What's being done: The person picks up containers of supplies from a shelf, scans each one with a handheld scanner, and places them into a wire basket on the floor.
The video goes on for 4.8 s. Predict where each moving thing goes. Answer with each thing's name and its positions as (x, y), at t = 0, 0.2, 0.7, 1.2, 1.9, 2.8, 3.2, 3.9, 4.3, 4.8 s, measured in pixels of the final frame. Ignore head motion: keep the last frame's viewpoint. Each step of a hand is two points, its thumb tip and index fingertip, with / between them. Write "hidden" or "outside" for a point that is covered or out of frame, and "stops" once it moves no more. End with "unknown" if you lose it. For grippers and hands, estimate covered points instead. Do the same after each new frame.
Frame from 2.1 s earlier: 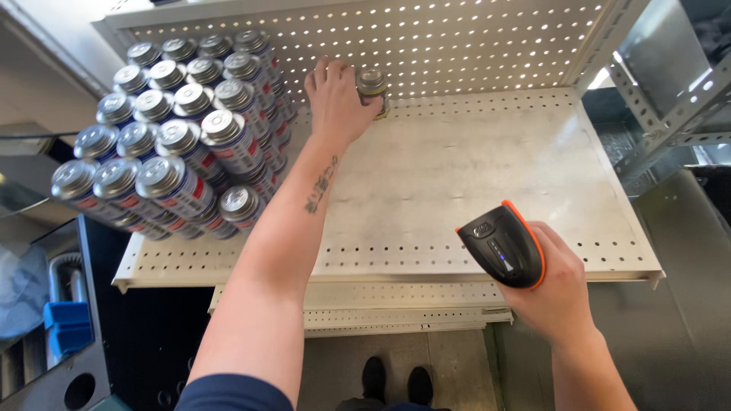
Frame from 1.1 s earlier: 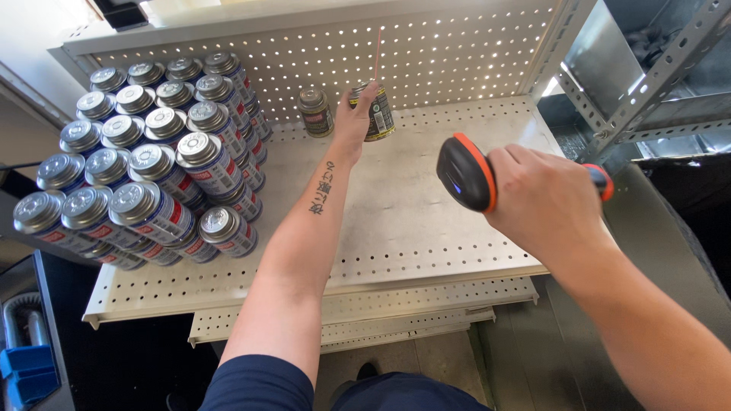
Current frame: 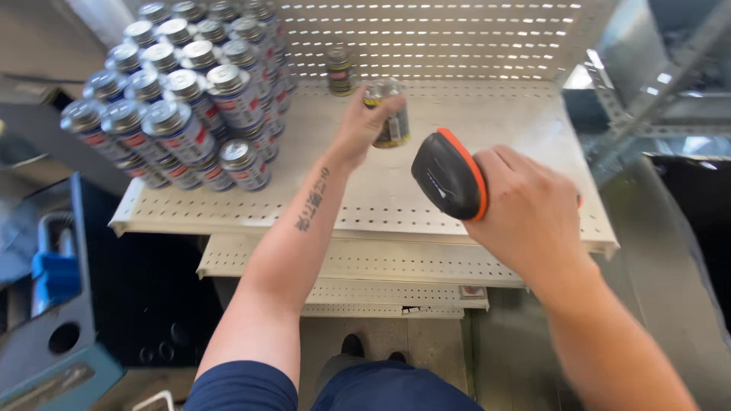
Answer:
black and orange barcode scanner: (450, 175) (401, 199) (229, 343) outside outside outside (246, 363) (483, 261) (486, 253) (458, 127)
yellow-labeled metal can: (388, 115) (334, 161) (137, 404) outside outside hidden hidden hidden hidden hidden
yellow-labeled metal can: (338, 71) (338, 71) (338, 71) (338, 71) (338, 71) (338, 71) (338, 71) (338, 71) (332, 70) (377, 56)
left hand: (400, 98)/(389, 92) (355, 156)/(330, 136) (172, 399)/(126, 390) outside outside outside (189, 368)/(183, 358) (341, 90)/(320, 72) (351, 78)/(330, 68) (379, 41)/(383, 46)
right hand: (487, 191)/(487, 193) (385, 225)/(394, 204) (230, 376)/(224, 356) outside outside outside (249, 381)/(244, 355) (470, 273)/(454, 255) (465, 263)/(465, 263) (454, 163)/(483, 147)

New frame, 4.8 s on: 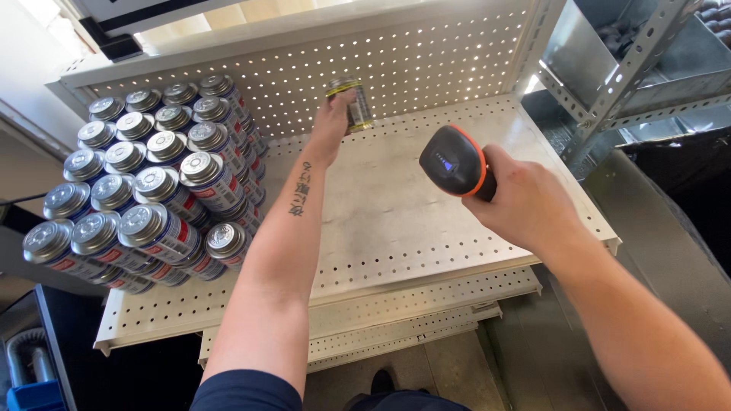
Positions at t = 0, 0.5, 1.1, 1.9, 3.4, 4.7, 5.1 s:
black and orange barcode scanner: (456, 162) (470, 229) (464, 252) (448, 216) outside outside outside
yellow-labeled metal can: (352, 105) (379, 129) (380, 144) (378, 167) outside hidden hidden
left hand: (353, 92)/(355, 93) (377, 115)/(380, 111) (373, 132)/(381, 125) (386, 151)/(367, 142) outside outside outside
right hand: (462, 198)/(484, 176) (528, 262)/(544, 235) (559, 267)/(551, 253) (496, 226)/(500, 216) outside outside outside

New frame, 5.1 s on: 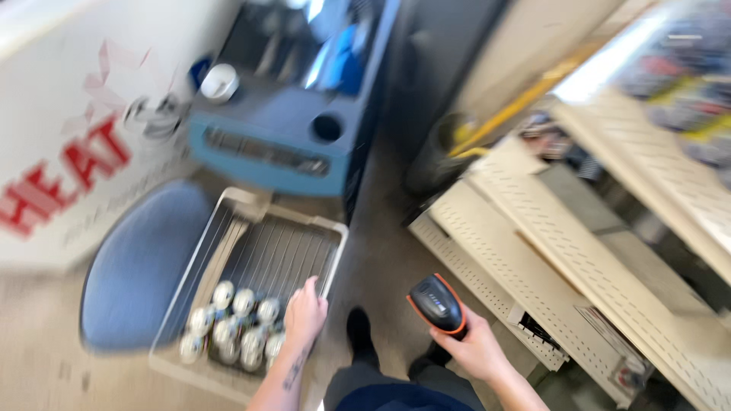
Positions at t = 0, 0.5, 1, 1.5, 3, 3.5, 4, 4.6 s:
black and orange barcode scanner: (436, 305) (628, 338) outside outside outside outside (660, 317) (427, 309)
blue and red labeled metal can: outside outside outside outside outside outside (513, 316) (270, 299)
left hand: (323, 299)/(317, 277) (486, 233)/(478, 204) outside outside outside outside (535, 339)/(497, 285) (288, 302)/(259, 294)
right hand: (436, 330)/(439, 305) (600, 356)/(605, 343) outside outside outside outside (649, 346)/(615, 313) (416, 334)/(418, 323)

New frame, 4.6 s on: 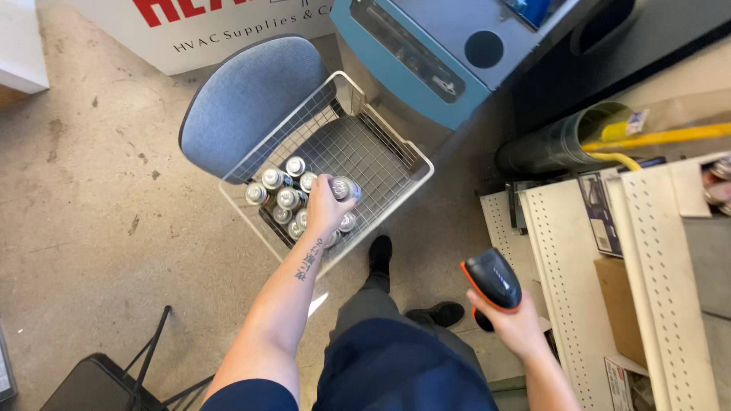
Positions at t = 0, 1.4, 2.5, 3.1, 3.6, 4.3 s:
black and orange barcode scanner: (492, 281) (485, 272) outside outside outside outside
blue and red labeled metal can: (345, 190) (315, 155) stops
left hand: (358, 201)/(335, 180) (367, 146)/(356, 132) outside outside outside outside
right hand: (469, 295)/(474, 287) (467, 286)/(479, 278) outside outside outside outside

